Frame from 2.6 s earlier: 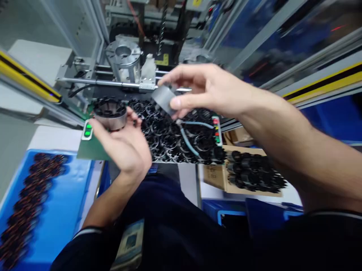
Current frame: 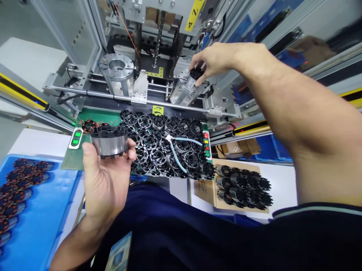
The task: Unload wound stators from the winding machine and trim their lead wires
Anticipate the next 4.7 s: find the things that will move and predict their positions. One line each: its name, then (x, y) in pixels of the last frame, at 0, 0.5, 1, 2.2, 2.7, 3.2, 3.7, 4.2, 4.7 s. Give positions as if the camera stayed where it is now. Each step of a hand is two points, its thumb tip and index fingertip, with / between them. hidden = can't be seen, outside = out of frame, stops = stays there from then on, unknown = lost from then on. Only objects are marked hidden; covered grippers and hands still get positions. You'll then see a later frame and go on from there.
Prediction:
unwound steel stator with black insulation: (196, 75) (189, 80) stops
unwound steel stator with black insulation: (110, 142) (97, 152) (59, 173) (24, 176) (101, 52) (116, 63) (109, 65) stops
left hand: (82, 134)/(111, 147) (89, 138)/(114, 140) (73, 162)/(85, 159) (80, 167)/(37, 185) (98, 148)/(86, 145) (102, 148)/(97, 147) (99, 149)/(97, 149) (94, 152)/(95, 155) (93, 153)/(92, 154)
right hand: (191, 85)/(193, 70) (165, 57)/(163, 54) (79, 162)/(67, 146) (47, 183)/(46, 155) (102, 69)/(105, 43) (118, 75)/(114, 59) (69, 45)/(84, 40) (70, 43)/(83, 53) unknown

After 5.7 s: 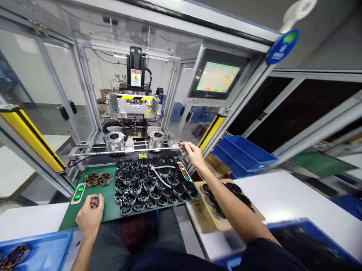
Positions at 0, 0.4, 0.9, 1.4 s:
right hand: (183, 145)/(178, 145) (188, 182)/(189, 181) (194, 184)/(186, 178) (195, 182)/(189, 177)

